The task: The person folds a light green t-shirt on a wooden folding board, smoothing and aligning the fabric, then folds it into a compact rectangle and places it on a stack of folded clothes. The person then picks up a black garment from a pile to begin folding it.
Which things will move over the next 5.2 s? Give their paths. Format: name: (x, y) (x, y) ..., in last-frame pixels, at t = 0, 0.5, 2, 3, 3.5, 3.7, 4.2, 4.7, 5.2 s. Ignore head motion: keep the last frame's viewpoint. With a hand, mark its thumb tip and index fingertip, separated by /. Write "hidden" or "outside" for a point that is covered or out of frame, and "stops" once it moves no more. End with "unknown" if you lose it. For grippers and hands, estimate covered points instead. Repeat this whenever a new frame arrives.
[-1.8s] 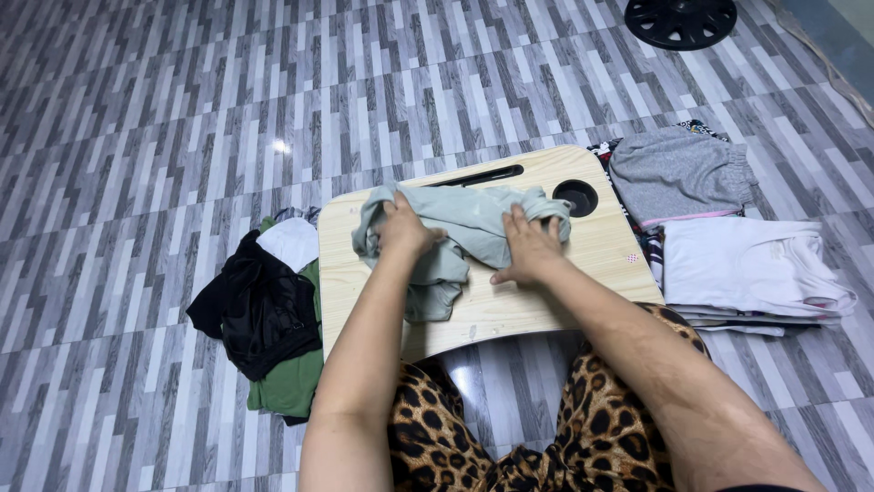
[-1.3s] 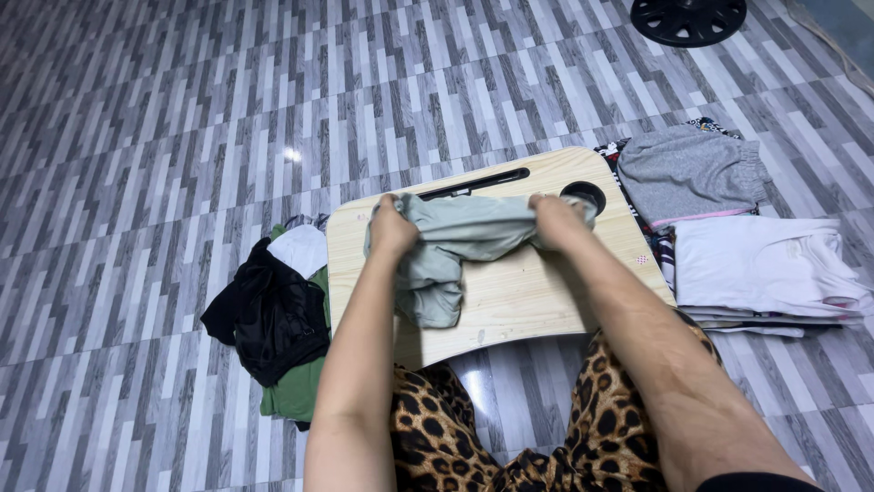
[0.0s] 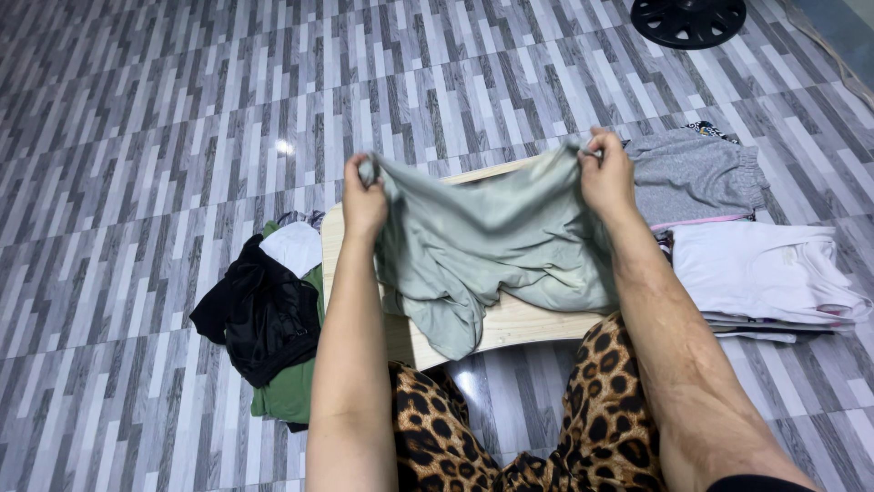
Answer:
light green t-shirt: (485, 239) (487, 233) (506, 208) (483, 220) (485, 224) (481, 222) (478, 219) (483, 231) (480, 216)
left hand: (382, 181)/(365, 157) (441, 245)/(405, 241) (456, 191)/(463, 189) (338, 219)/(314, 220) (459, 242)/(450, 264) (458, 244)/(451, 253) (346, 206)/(352, 206) (359, 229)/(355, 218) (470, 276)/(446, 260)
right hand: (580, 150)/(592, 146) (524, 286)/(517, 243) (480, 227)/(473, 211) (502, 209)/(496, 221) (497, 215)/(491, 215) (495, 215)/(487, 221) (491, 274)/(486, 265) (496, 297)/(472, 285) (464, 248)/(468, 251)

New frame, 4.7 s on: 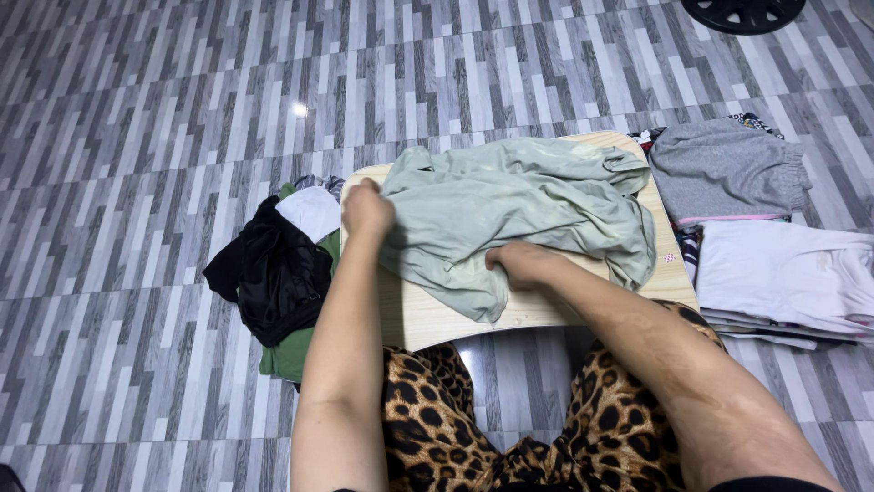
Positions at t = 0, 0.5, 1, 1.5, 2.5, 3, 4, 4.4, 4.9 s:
light green t-shirt: (505, 212) (505, 196) (498, 194) (500, 189) (498, 196) (497, 196) (489, 205) (497, 201) (498, 190)
left hand: (379, 201)/(376, 189) (490, 257)/(466, 239) (481, 208)/(472, 206) (438, 198)/(440, 190) (472, 185)/(466, 181) (443, 241)/(438, 206) (325, 205)/(327, 200) (444, 260)/(434, 236) (421, 220)/(423, 210)
right hand: (513, 280)/(490, 266) (486, 228)/(489, 231) (519, 236)/(504, 213) (517, 221)/(514, 203) (496, 224)/(494, 189) (517, 185)/(511, 186) (509, 268)/(503, 255) (563, 272)/(569, 254) (606, 233)/(608, 221)

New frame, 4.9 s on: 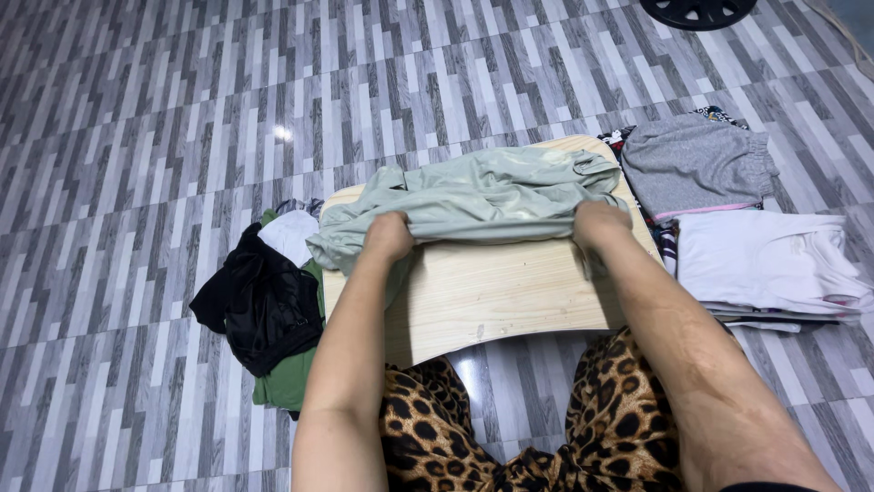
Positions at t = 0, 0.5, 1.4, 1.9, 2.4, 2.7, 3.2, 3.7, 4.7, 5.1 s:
light green t-shirt: (478, 200) (472, 205) (460, 123) (467, 218) (463, 214) (459, 218) (455, 219) (455, 213) (453, 208) (447, 209)
left hand: (404, 235)/(406, 225) (379, 265)/(379, 250) (333, 149)/(340, 144) (393, 294)/(395, 289) (480, 260)/(481, 256) (518, 267)/(522, 263) (527, 270)/(530, 269) (525, 231)/(521, 237) (506, 220)/(503, 226) (482, 225)/(475, 229)
right hand: (587, 234)/(588, 222) (564, 245)/(566, 204) (596, 77)/(585, 59) (612, 235)/(586, 225) (633, 221)/(640, 225) (618, 239)/(639, 260) (621, 234)/(625, 247) (624, 211)/(637, 185) (617, 203)/(621, 186) (607, 193)/(621, 172)

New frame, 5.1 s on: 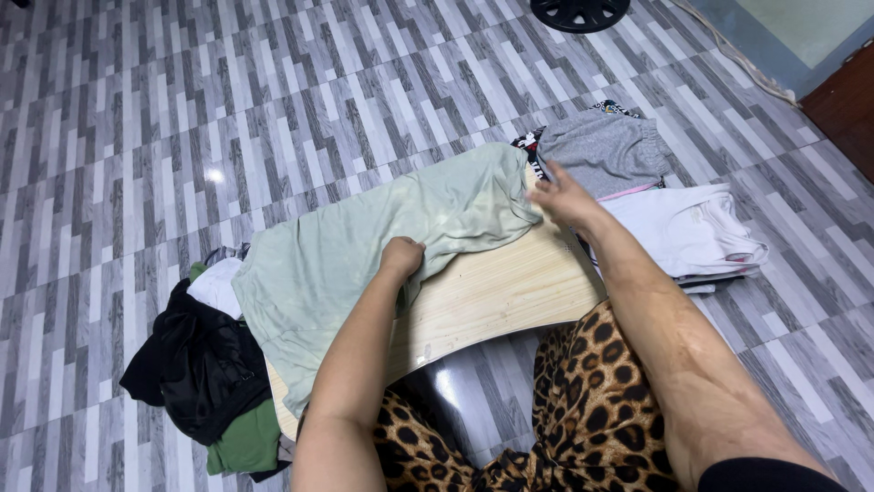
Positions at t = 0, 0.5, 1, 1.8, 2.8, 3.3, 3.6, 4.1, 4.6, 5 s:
light green t-shirt: (385, 232) (387, 231) (384, 237) (435, 185) (428, 256) (419, 247) (416, 246) (409, 248) stops
left hand: (423, 243)/(417, 248) (419, 253)/(415, 251) (402, 324)/(384, 309) (268, 235)/(270, 224) (382, 324)/(378, 326) (430, 277)/(424, 274) (462, 259)/(466, 255) (533, 190)/(511, 166) (505, 173)/(507, 176) (487, 179)/(488, 174)
right hand: (534, 196)/(544, 173) (518, 224)/(526, 205) (518, 185)/(526, 194) (619, 101)/(599, 98) (624, 260)/(628, 259) (542, 221)/(556, 207) (538, 225)/(553, 214) (529, 239)/(530, 225) (539, 201)/(540, 222) (554, 234)/(554, 230)

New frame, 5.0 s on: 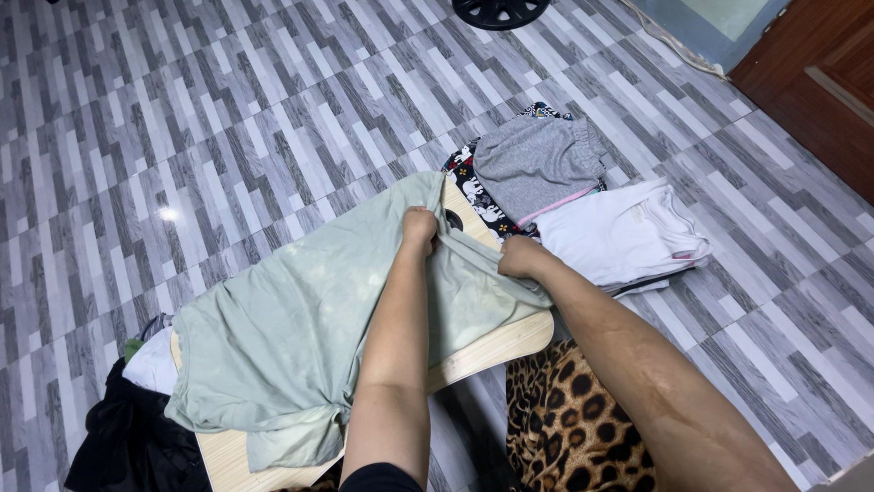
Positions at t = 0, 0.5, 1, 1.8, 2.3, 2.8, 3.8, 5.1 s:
left hand: (428, 216)/(429, 209) (442, 197)/(438, 173) (431, 183)/(424, 179) (419, 180)/(420, 174) (436, 175)/(434, 173) (413, 170)/(413, 168) (422, 187)/(407, 177) (472, 201)/(466, 185)
right hand: (504, 269)/(505, 263) (505, 291)/(492, 268) (502, 285)/(494, 273) (506, 292)/(500, 279) (508, 291)/(498, 279) (489, 259)/(492, 258) (534, 243)/(536, 238) (511, 243)/(520, 239)

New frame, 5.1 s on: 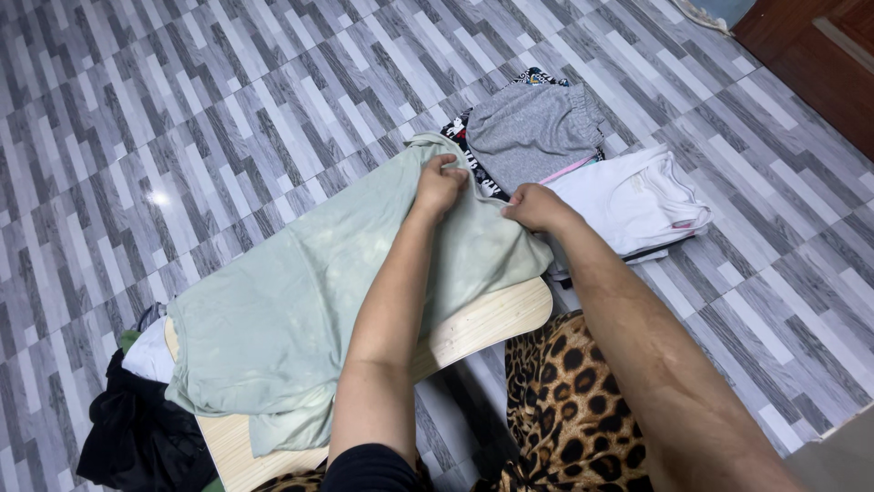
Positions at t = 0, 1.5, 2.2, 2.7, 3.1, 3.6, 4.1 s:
light green t-shirt: (348, 290) (358, 286) (384, 285) (376, 295) (374, 298) (360, 302) (364, 300)
left hand: (463, 174)/(456, 158) (249, 352)/(250, 345) (212, 367)/(207, 365) (168, 386)/(171, 371) (197, 393)/(171, 395) (146, 396)/(133, 395) (296, 366)/(289, 358)
right hand: (504, 217)/(515, 213) (368, 328)/(353, 312) (329, 428)/(325, 414) (338, 426)/(346, 424) (332, 478)/(328, 435) (344, 467)/(330, 455) (319, 376)/(313, 365)

